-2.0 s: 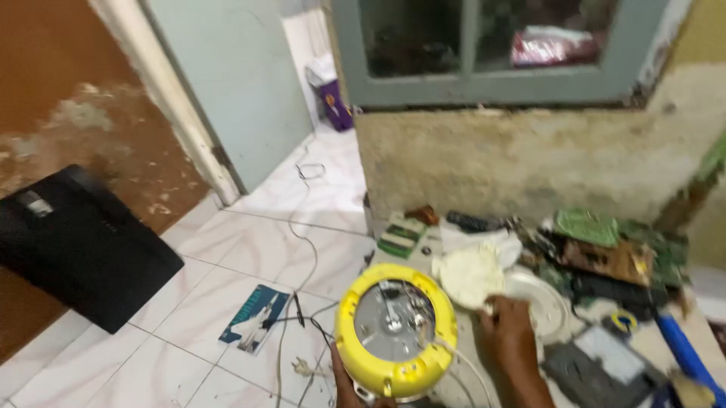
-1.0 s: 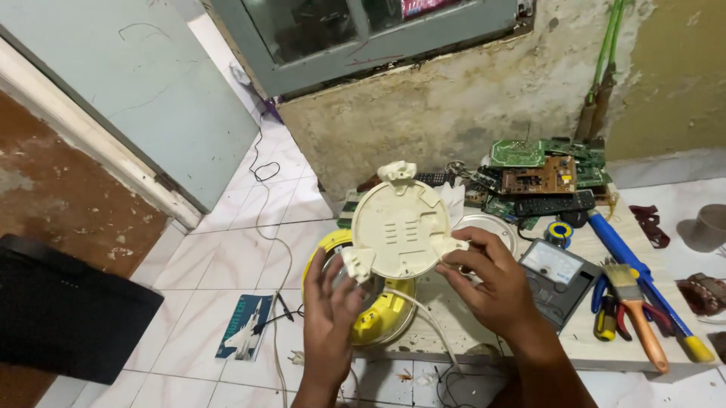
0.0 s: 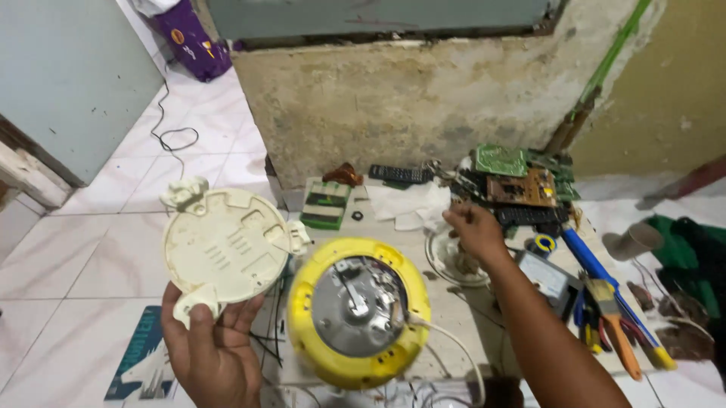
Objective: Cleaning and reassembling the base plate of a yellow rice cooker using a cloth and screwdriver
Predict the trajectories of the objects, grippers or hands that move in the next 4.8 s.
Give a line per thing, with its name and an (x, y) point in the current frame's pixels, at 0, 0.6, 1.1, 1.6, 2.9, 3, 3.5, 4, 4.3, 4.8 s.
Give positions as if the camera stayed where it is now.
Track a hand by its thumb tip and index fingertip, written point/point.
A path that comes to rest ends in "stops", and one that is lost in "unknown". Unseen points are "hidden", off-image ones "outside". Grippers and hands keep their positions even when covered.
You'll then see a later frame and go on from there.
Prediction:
cream plastic base plate: (227, 246) (272, 257) (498, 340) (515, 369) (515, 373) (538, 376) outside outside (545, 401) (541, 404)
white wiping tissue: (425, 205) (499, 198) outside outside outside outside outside outside outside outside
left hand: (199, 306)/(174, 284) (238, 327)/(236, 291) (449, 402)/(430, 345) outside/(477, 373) outside/(465, 406) outside outside outside/(496, 388) outside/(479, 375) outside/(485, 383)
right hand: (447, 212)/(451, 213) (541, 201)/(549, 206) outside outside/(508, 395) outside/(514, 401) outside/(578, 399) outside/(655, 402) outside/(651, 400) outside outside

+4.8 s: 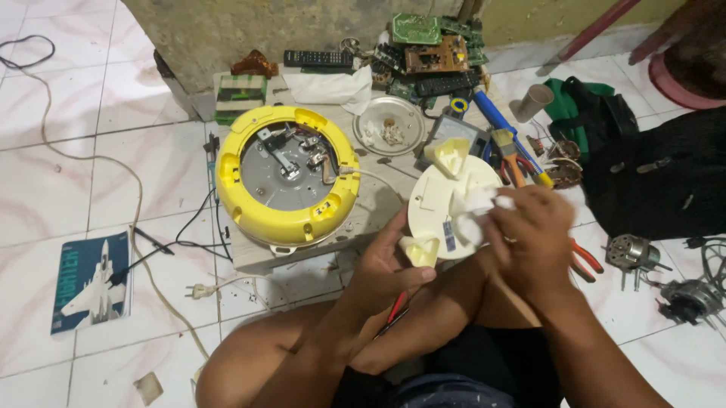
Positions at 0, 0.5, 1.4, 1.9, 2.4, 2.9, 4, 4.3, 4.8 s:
cream plastic base plate: (451, 207) (450, 199) (460, 208) (455, 215) (450, 214) (454, 215) (431, 187) (439, 192) (440, 196)
white wiping tissue: (476, 211) (438, 222) (519, 206) (477, 183) (474, 181) (478, 184) (420, 233) (433, 219) (406, 247)
left hand: (432, 274)/(410, 207) (433, 269)/(410, 206) (439, 275)/(422, 213) (441, 277)/(438, 225) (437, 280)/(436, 221) (438, 284)/(437, 223) (424, 253)/(398, 199) (427, 264)/(402, 207) (421, 265)/(412, 208)
right hand: (483, 214)/(487, 213) (451, 234)/(449, 229) (549, 197)/(539, 184) (479, 198)/(482, 181) (472, 186)/(486, 187) (480, 189)/(484, 187) (432, 237)/(418, 227) (444, 223)/(433, 215) (418, 245)/(412, 247)

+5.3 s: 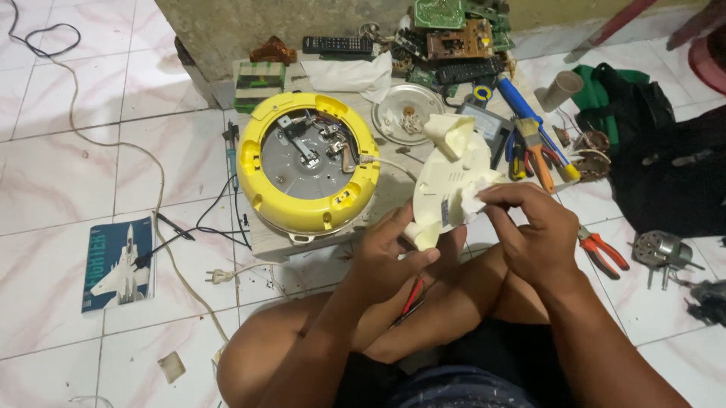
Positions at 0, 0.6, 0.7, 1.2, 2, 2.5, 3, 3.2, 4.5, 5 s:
cream plastic base plate: (451, 181) (429, 167) (431, 163) (449, 180) (450, 196) (447, 177) (438, 172) (444, 175) (430, 219) (430, 197)
white wiping tissue: (473, 197) (483, 199) (510, 179) (506, 173) (464, 181) (485, 197) (476, 214) (484, 227) (489, 239) (406, 238)
left hand: (436, 251)/(417, 194) (423, 241)/(393, 188) (423, 240)/(396, 188) (437, 251)/(418, 199) (447, 263)/(442, 212) (435, 245)/(409, 194) (429, 242)/(402, 187) (430, 241)/(410, 188) (355, 229)/(444, 200) (381, 220)/(437, 214)
right hand: (485, 202)/(482, 197) (509, 205)/(510, 193) (534, 188)/(539, 176) (523, 178)/(527, 175) (475, 196)/(479, 178) (514, 211)/(517, 197) (483, 233)/(485, 222) (485, 228)/(494, 206) (491, 242)/(501, 225) (422, 234)/(412, 228)

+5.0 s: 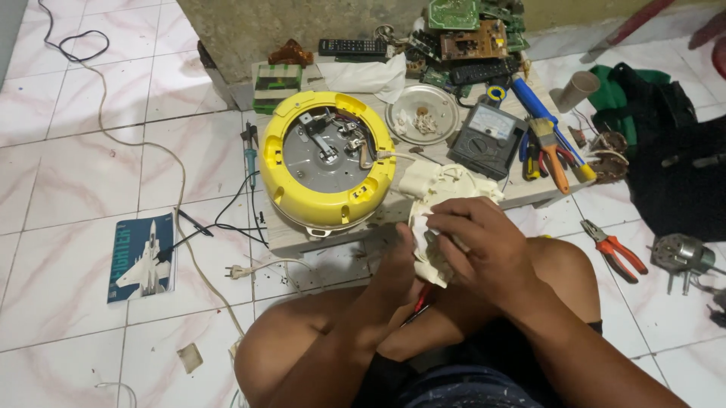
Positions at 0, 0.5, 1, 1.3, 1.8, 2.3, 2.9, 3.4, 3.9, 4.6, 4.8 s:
cream plastic base plate: (445, 195) (446, 199) (437, 217) (435, 204) (431, 209) (441, 214) (451, 220) (455, 225) (470, 224) (460, 205) (465, 220)
white wiping tissue: (421, 232) (434, 231) (454, 200) (431, 213) (451, 179) (452, 172) (514, 167) (482, 172) (477, 200) (471, 229) (476, 193)
left hand: (396, 216)/(451, 211) (415, 228)/(439, 238) (404, 214)/(455, 209) (396, 210)/(440, 204) (389, 202)/(437, 189) (406, 217)/(444, 203) (412, 228)/(455, 248) (425, 239)/(449, 257) (455, 248)/(469, 217) (441, 236)/(447, 195) (453, 248)/(460, 208)
right hand: (437, 229)/(427, 223) (447, 225)/(437, 220) (447, 220)/(461, 196) (441, 218)/(436, 203) (472, 202)/(467, 179) (468, 196)/(468, 176) (525, 189)/(526, 176) (504, 192)/(491, 181) (516, 221)/(498, 207) (515, 247)/(500, 234) (506, 223)/(495, 206)

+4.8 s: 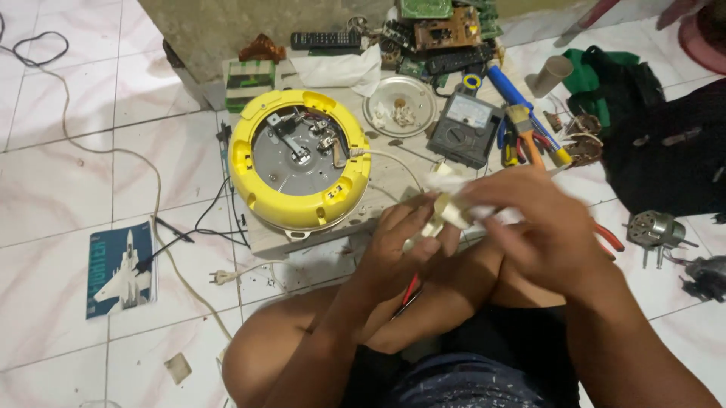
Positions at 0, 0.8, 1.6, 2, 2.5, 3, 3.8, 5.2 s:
cream plastic base plate: (442, 212) (449, 222) (447, 215) (430, 206) (417, 198) (437, 217) (413, 288) (416, 266)
white wiping tissue: (449, 185) (448, 183) (460, 176) (518, 179) (419, 254) (464, 207) (423, 257) (471, 233)
left hand: (432, 240)/(437, 200) (432, 243)/(449, 210) (438, 240)/(454, 222) (410, 203)/(441, 215) (392, 201)/(430, 201) (460, 256)/(441, 202) (444, 297)/(447, 242) (442, 269)/(439, 222)
right hand: (480, 213)/(469, 197) (476, 244)/(467, 209) (474, 228)/(467, 207) (528, 197)/(540, 184) (422, 267)/(422, 263) (464, 223)/(472, 217) (463, 289)/(437, 262) (486, 251)/(482, 248)

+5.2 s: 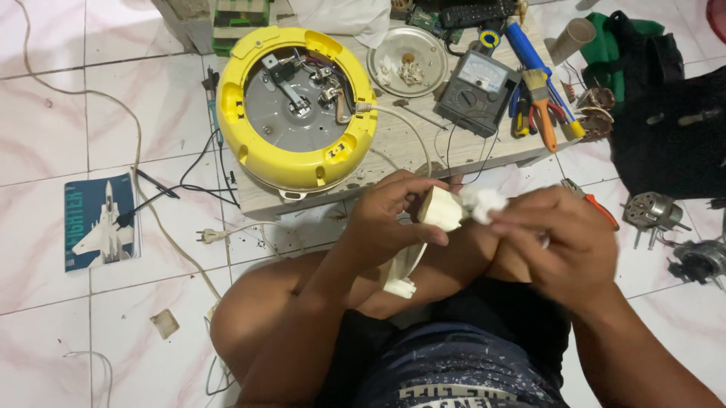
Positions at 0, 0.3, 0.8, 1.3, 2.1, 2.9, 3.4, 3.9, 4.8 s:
cream plastic base plate: (420, 236) (410, 257) (421, 246) (417, 251) (413, 239) (425, 215) (420, 233) (422, 241) (430, 239)
white wiping tissue: (483, 204) (435, 214) (456, 215) (437, 210) (446, 206) (465, 222) (436, 184) (427, 181) (432, 196)
left hand: (448, 240)/(447, 190) (445, 249)/(447, 197) (456, 239)/(444, 191) (449, 241)/(437, 186) (450, 241)/(434, 175) (445, 243)/(413, 151) (451, 238)/(417, 156) (439, 205)/(424, 168) (442, 217)/(437, 164)
right hand: (497, 224)/(493, 221) (454, 262)/(444, 219) (453, 225)/(451, 229) (444, 223)/(434, 209) (435, 220)/(438, 198) (444, 223)/(438, 186) (446, 218)/(439, 200) (444, 213)/(430, 197) (449, 217)/(435, 212)

